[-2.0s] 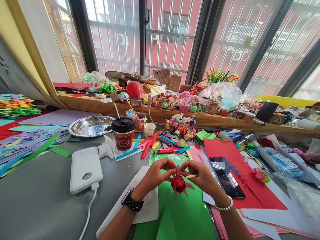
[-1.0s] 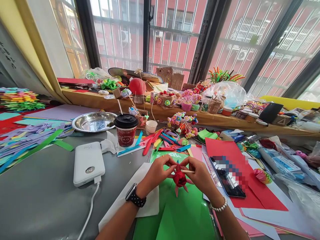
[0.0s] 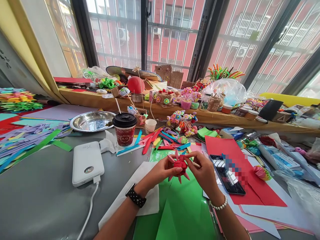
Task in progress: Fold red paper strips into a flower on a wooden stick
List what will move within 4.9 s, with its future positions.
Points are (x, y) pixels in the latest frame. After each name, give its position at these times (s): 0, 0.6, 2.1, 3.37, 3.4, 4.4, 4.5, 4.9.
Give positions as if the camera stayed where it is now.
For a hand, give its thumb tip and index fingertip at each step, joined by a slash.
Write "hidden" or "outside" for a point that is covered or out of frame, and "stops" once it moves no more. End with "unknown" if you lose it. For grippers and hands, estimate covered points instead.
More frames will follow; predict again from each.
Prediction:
red paper flower: (179, 167) (178, 167) (177, 174) (177, 170) (177, 170) (176, 165) (176, 161) (179, 158)
wooden stick: (193, 162) (191, 163) (198, 174) (198, 177) (197, 177) (197, 173) (199, 168) (195, 162)
left hand: (182, 169)/(182, 158) (182, 170)/(181, 162) (177, 164)/(174, 163) (176, 162)/(173, 164) (177, 162)/(173, 165) (174, 157)/(171, 157) (173, 157)/(171, 155) (173, 164)/(178, 165)
right hand: (187, 160)/(186, 159) (185, 162)/(180, 161) (185, 167)/(178, 165) (185, 168)/(179, 162) (185, 169)/(179, 163) (186, 166)/(180, 164) (188, 163)/(184, 161) (184, 162)/(185, 160)

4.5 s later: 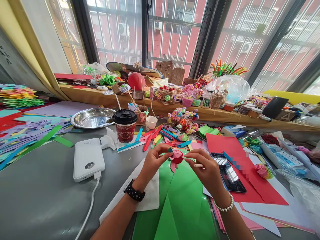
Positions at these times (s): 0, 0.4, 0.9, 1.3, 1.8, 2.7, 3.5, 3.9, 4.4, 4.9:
red paper flower: (177, 158) (179, 156) (183, 150) (177, 155) (178, 152) (178, 156) (175, 152) (174, 150) (177, 155) (177, 156)
wooden stick: (199, 165) (195, 159) (200, 159) (196, 169) (197, 168) (194, 171) (198, 161) (201, 164) (199, 166) (198, 163)
left hand: (173, 154)/(171, 152) (174, 161)/(178, 162) (178, 161)/(170, 144) (182, 167)/(168, 135) (180, 162)/(164, 135) (182, 165)/(180, 149) (180, 159)/(176, 146) (177, 156)/(174, 143) (182, 163)/(180, 147) (181, 162)/(176, 147)

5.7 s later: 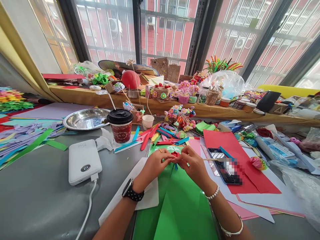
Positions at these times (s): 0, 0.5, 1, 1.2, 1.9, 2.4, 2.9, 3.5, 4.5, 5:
red paper flower: (175, 157) (174, 161) (173, 161) (173, 161) (173, 159) (174, 159) (173, 159) (170, 151) stops
wooden stick: (200, 159) (197, 167) (196, 166) (195, 165) (196, 167) (195, 170) (196, 169) (191, 162) stops
left hand: (173, 159)/(177, 159) (172, 162)/(175, 163) (174, 165)/(175, 164) (173, 164)/(174, 164) (172, 160)/(175, 162) (172, 161)/(175, 163) (170, 162)/(173, 165) (156, 140)/(165, 140) (165, 146)/(174, 144) (166, 147)/(175, 145)
right hand: (180, 158)/(176, 161) (176, 163)/(178, 161) (175, 164)/(175, 164) (176, 163)/(175, 165) (175, 160)/(175, 163) (175, 161)/(176, 166) (174, 162)/(174, 167) (176, 160)/(174, 161) (173, 162)/(173, 162) (173, 162)/(174, 163)

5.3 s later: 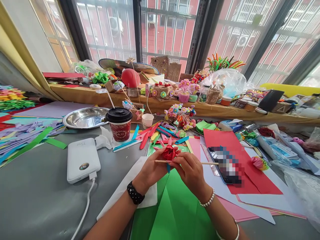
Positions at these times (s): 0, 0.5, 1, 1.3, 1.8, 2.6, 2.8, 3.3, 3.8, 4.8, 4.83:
left hand: (167, 148)/(175, 147) (167, 148)/(175, 146) (167, 149)/(175, 144) (167, 149)/(175, 146) (167, 149)/(175, 145) (165, 146)/(170, 139) (166, 147)/(170, 139) (170, 152)/(172, 150) (166, 147)/(172, 142) (171, 150)/(175, 145) (171, 150)/(175, 145)
right hand: (172, 163)/(173, 164) (172, 163)/(173, 164) (172, 164)/(173, 165) (172, 164)/(173, 165) (172, 164)/(173, 165) (174, 164)/(173, 163) (173, 164)/(173, 164) (174, 164)/(173, 166) (173, 166)/(178, 148) stops

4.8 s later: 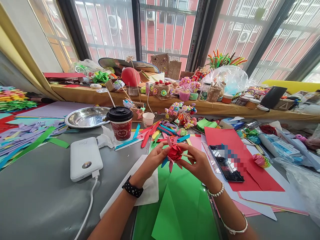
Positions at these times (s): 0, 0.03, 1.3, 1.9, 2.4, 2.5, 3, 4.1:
red paper flower: (174, 153) (175, 153) (174, 154) (174, 155) (174, 156) (174, 156) (174, 157) (165, 146)
wooden stick: (189, 157) (189, 157) (193, 160) (193, 162) (193, 162) (193, 162) (193, 164) (187, 162)
left hand: (172, 148)/(176, 143) (172, 148)/(176, 143) (175, 163)/(177, 146) (175, 164)/(177, 150) (175, 164)/(178, 149) (175, 164)/(177, 150) (175, 165)/(177, 150) (172, 151)/(166, 141)
right hand: (178, 160)/(178, 146) (178, 160)/(177, 147) (180, 160)/(177, 148) (179, 160)/(179, 154) (180, 159)/(180, 155) (180, 159)/(180, 155) (180, 159)/(179, 155) (176, 161)/(176, 153)

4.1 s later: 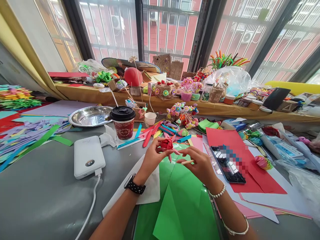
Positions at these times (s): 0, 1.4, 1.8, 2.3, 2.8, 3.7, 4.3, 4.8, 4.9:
red paper flower: (166, 145) (179, 155) (177, 155) (177, 155) (176, 155) (175, 155) (178, 158) (179, 163) (179, 163)
left hand: (174, 151)/(168, 141) (177, 159)/(180, 151) (175, 158)/(179, 151) (175, 157)/(177, 151) (176, 156)/(176, 152) (175, 154)/(177, 151) (176, 156)/(178, 154) (179, 160)/(179, 156) (179, 161)/(179, 156)
right hand: (178, 160)/(177, 153) (185, 154)/(185, 155) (185, 154)/(185, 156) (185, 154)/(184, 155) (184, 155)/(182, 156) (183, 154)/(182, 152) (183, 156)/(183, 153) (182, 157)/(183, 156) (183, 157)/(184, 156)

